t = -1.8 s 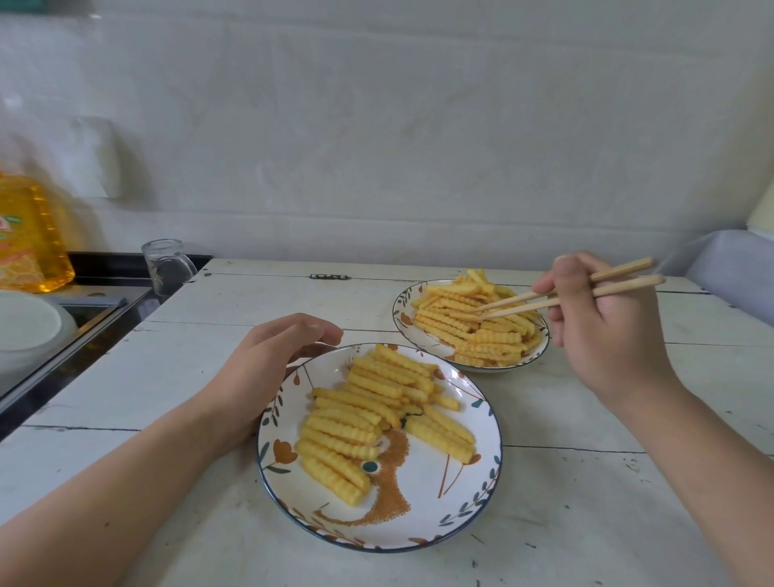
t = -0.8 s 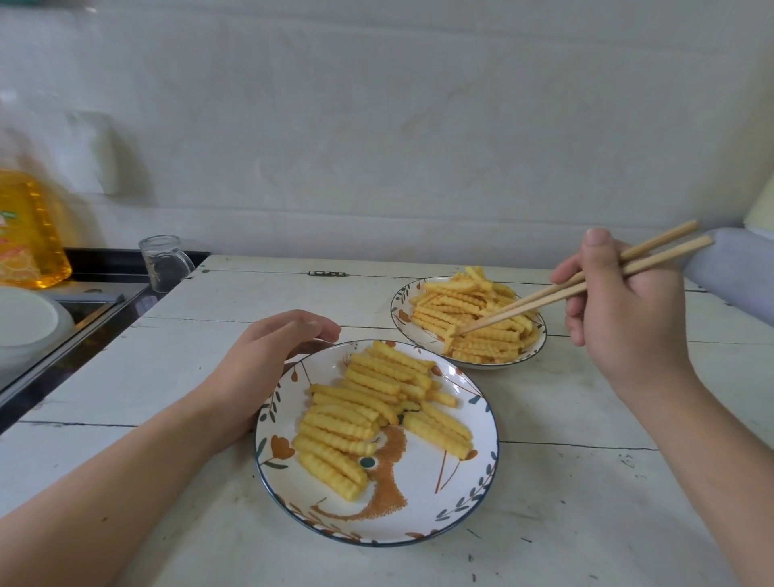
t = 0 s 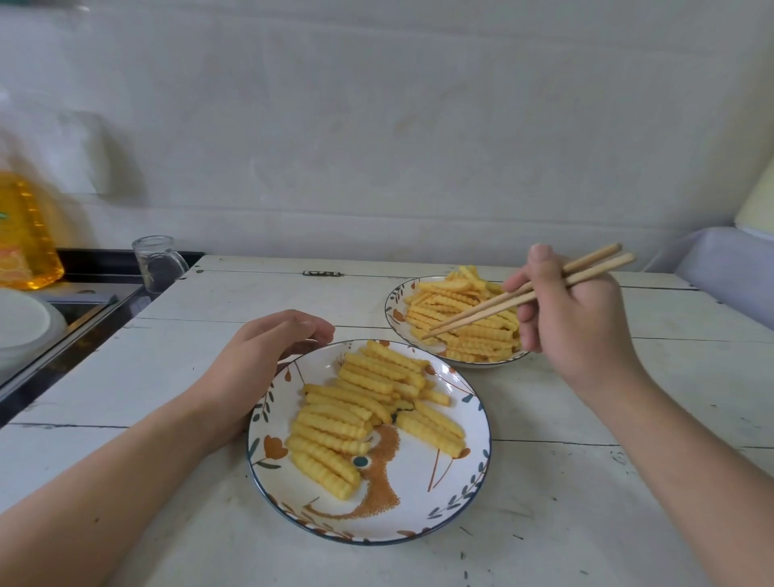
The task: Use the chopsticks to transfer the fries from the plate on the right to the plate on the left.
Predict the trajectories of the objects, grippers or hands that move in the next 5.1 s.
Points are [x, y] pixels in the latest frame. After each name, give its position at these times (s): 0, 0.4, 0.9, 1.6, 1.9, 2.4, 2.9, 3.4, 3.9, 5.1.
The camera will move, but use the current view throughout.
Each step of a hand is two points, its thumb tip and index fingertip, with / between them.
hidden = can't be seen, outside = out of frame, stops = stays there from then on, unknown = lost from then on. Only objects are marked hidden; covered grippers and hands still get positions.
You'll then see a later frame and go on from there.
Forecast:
pair of wooden chopsticks: [530, 292] [601, 272] [593, 283] [594, 262] [534, 287] [565, 273] [524, 291] [546, 292] [560, 283] [556, 290]
short crinkle-cut fry: [426, 336] [442, 380] [450, 411] [442, 414] stops
crinkle-cut fry: hidden hidden hidden hidden [442, 320] [406, 316] [391, 357] [394, 356] [394, 356] hidden
crinkle-cut fry: hidden hidden hidden hidden hidden hidden hidden hidden [438, 319] [385, 358]
right hand: [540, 244]/[509, 292] [646, 172]/[587, 261] [607, 193]/[573, 279] [618, 209]/[569, 259] [547, 244]/[514, 284] [626, 206]/[558, 265] [564, 222]/[503, 289] [552, 247]/[521, 289] [600, 234]/[544, 280] [577, 238]/[538, 285]

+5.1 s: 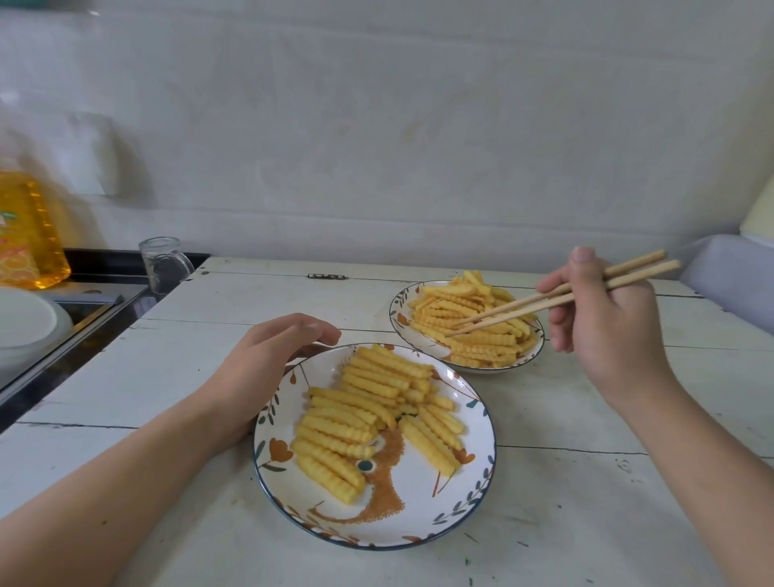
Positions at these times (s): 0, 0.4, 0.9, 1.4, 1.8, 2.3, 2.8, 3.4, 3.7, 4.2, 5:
pair of wooden chopsticks: [562, 297] [544, 302] [553, 295] [512, 312] [597, 267] [538, 293] [551, 294] [564, 287] [513, 322] [518, 319] [554, 301]
long crinkle-cut fry: [443, 335] [440, 336] [386, 362] [360, 390] [360, 390] [360, 390] [360, 390] [360, 390] hidden hidden hidden
long thick crinkle-cut fry: hidden hidden hidden hidden [455, 291] [456, 292] [440, 322] [406, 336] [354, 396] stops
left hand: [311, 326]/[339, 344] [312, 328]/[338, 345] [308, 313]/[336, 343] [308, 315]/[336, 342] [309, 314]/[337, 342] [308, 314]/[337, 343] [308, 315]/[338, 341] [308, 314]/[337, 343] [301, 308]/[334, 340] stops
right hand: [584, 245]/[545, 291] [568, 254]/[526, 298] [616, 209]/[546, 287] [544, 253]/[492, 316] [631, 213]/[573, 260] [540, 258]/[514, 288] [568, 243]/[533, 288] [620, 219]/[553, 282] [559, 250]/[494, 324] [547, 256]/[493, 325] [565, 250]/[534, 291]

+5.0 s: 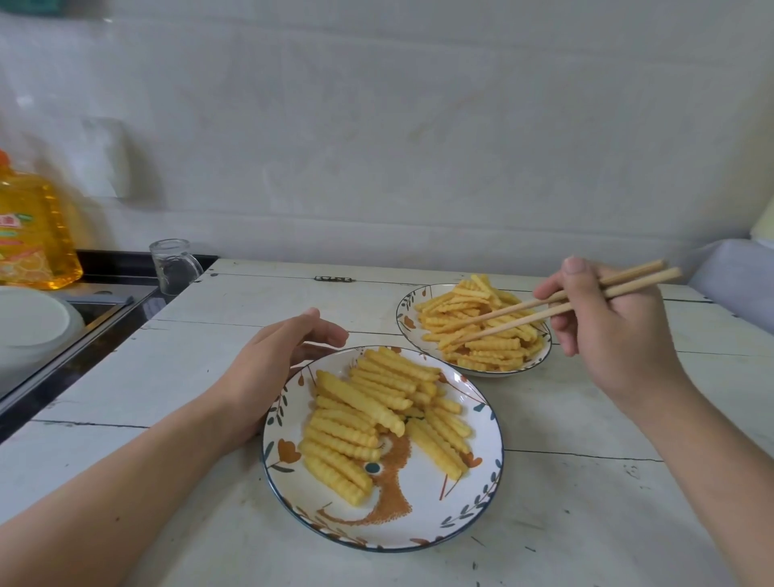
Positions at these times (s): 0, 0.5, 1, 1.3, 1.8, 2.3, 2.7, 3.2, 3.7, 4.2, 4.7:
pair of wooden chopsticks: [562, 305] [580, 291] [586, 286] [516, 341] [507, 345] [593, 284] [581, 283] [535, 314] [474, 351] [579, 287] [557, 292]
crinkle-cut fry: hidden [466, 314] [421, 325] [361, 403] [346, 410] stops
crinkle-cut fry: hidden hidden hidden hidden hidden [480, 284] [483, 285] [379, 405] [332, 445] stops
right hand: [573, 255]/[542, 295] [593, 245]/[556, 282] [659, 214]/[574, 279] [553, 273]/[486, 346] [523, 284]/[478, 344] [622, 238]/[581, 270] [603, 244]/[569, 273] [605, 221]/[544, 295] [503, 284]/[460, 348] [604, 241]/[569, 277] [563, 255]/[537, 286]

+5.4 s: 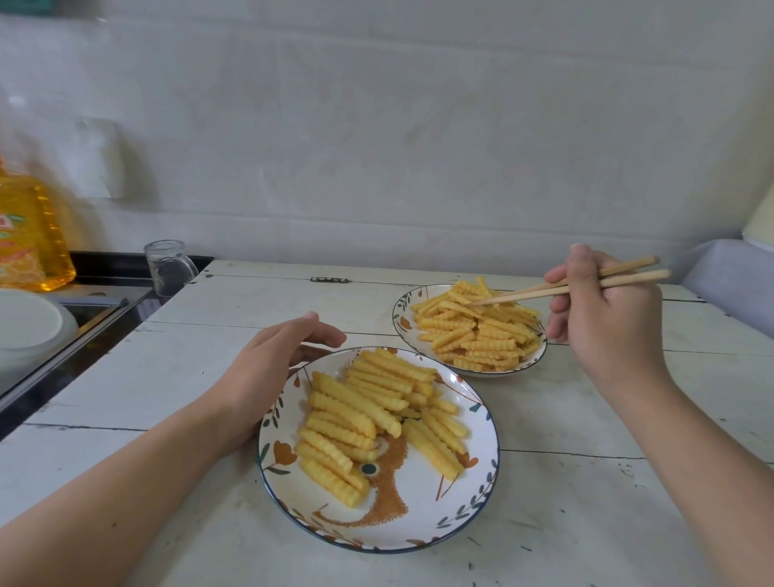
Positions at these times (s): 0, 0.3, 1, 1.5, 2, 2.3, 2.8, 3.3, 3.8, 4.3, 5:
pair of wooden chopsticks: [568, 286] [582, 282] [497, 343] [525, 312] [551, 295] [586, 281] [498, 344] [486, 341] [559, 302] [570, 288] [505, 340]
crinkle-cut fry: [472, 303] [470, 295] [341, 441] stops
crinkle-cut fry: hidden hidden hidden hidden [457, 308] [428, 313] [340, 425] stops
crinkle-cut fry: hidden hidden hidden hidden hidden hidden hidden hidden hidden [446, 323] [324, 421]
right hand: [583, 239]/[552, 281] [607, 240]/[565, 277] [531, 267]/[489, 340] [570, 238]/[527, 302] [560, 251]/[533, 289] [634, 214]/[567, 275] [528, 274]/[481, 344] [526, 267]/[483, 332] [576, 251]/[542, 292] [591, 242]/[555, 279] [562, 257]/[491, 336]

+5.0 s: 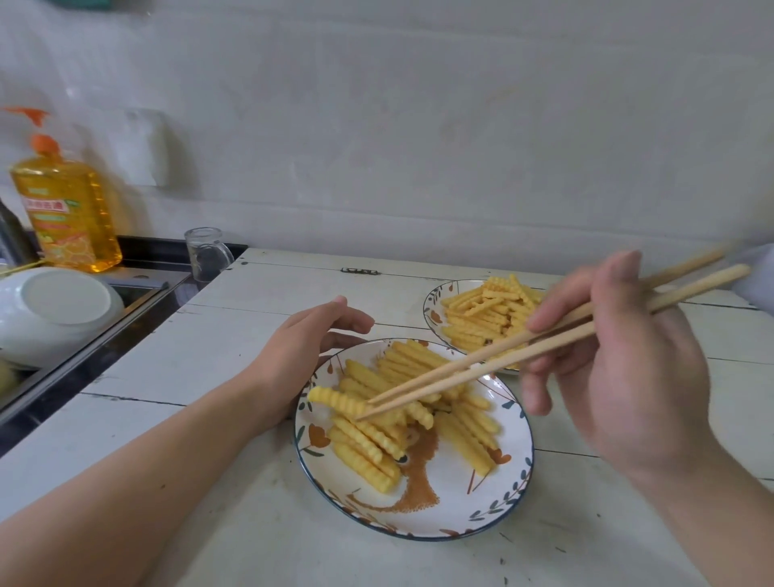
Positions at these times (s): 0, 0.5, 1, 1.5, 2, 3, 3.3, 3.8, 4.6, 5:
pair of wooden chopsticks: [554, 335] [568, 328] [586, 299] [602, 295] [614, 289] [507, 348] [603, 283] [607, 301] [593, 300] [578, 304]
crinkle-cut fry: [356, 408] [343, 462] stops
crinkle-cut fry: hidden hidden hidden [490, 308] [496, 303] [351, 445] stops
right hand: [621, 252]/[539, 331] [610, 251]/[544, 321] [595, 258]/[565, 288] [614, 253]/[578, 282] [644, 234]/[595, 277] [550, 271]/[514, 336] [656, 220]/[609, 274] [625, 246]/[590, 291] [611, 249]/[579, 292] [594, 258]/[563, 299]

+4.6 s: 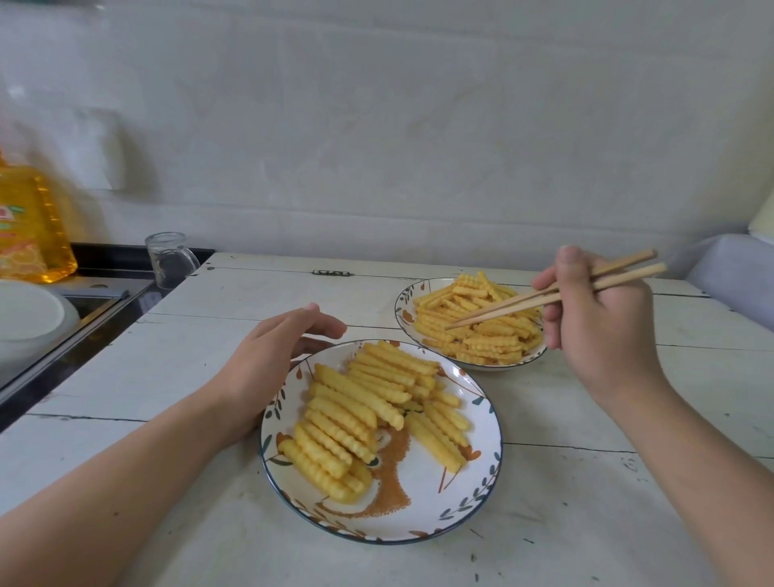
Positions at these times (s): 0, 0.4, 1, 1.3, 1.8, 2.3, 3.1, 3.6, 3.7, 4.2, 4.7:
pair of wooden chopsticks: [554, 294] [541, 299] [514, 335] [499, 351] [588, 279] [532, 301] [496, 329] [560, 293] [548, 298] [551, 291] [513, 321]
crinkle-cut fry: [440, 329] [442, 331] [337, 415] [331, 445] stops
crinkle-cut fry: hidden hidden hidden hidden hidden [433, 331] [338, 432] stops
long crinkle-cut fry: hidden hidden hidden hidden hidden hidden hidden [445, 325] [445, 325] [440, 313] [349, 393]
right hand: [569, 244]/[541, 287] [554, 253]/[527, 294] [569, 251]/[499, 334] [521, 281]/[486, 350] [616, 222]/[572, 271] [549, 256]/[519, 296] [545, 248]/[495, 320] [576, 245]/[547, 287] [562, 252]/[535, 292] [581, 247]/[539, 287] [574, 243]/[506, 317]

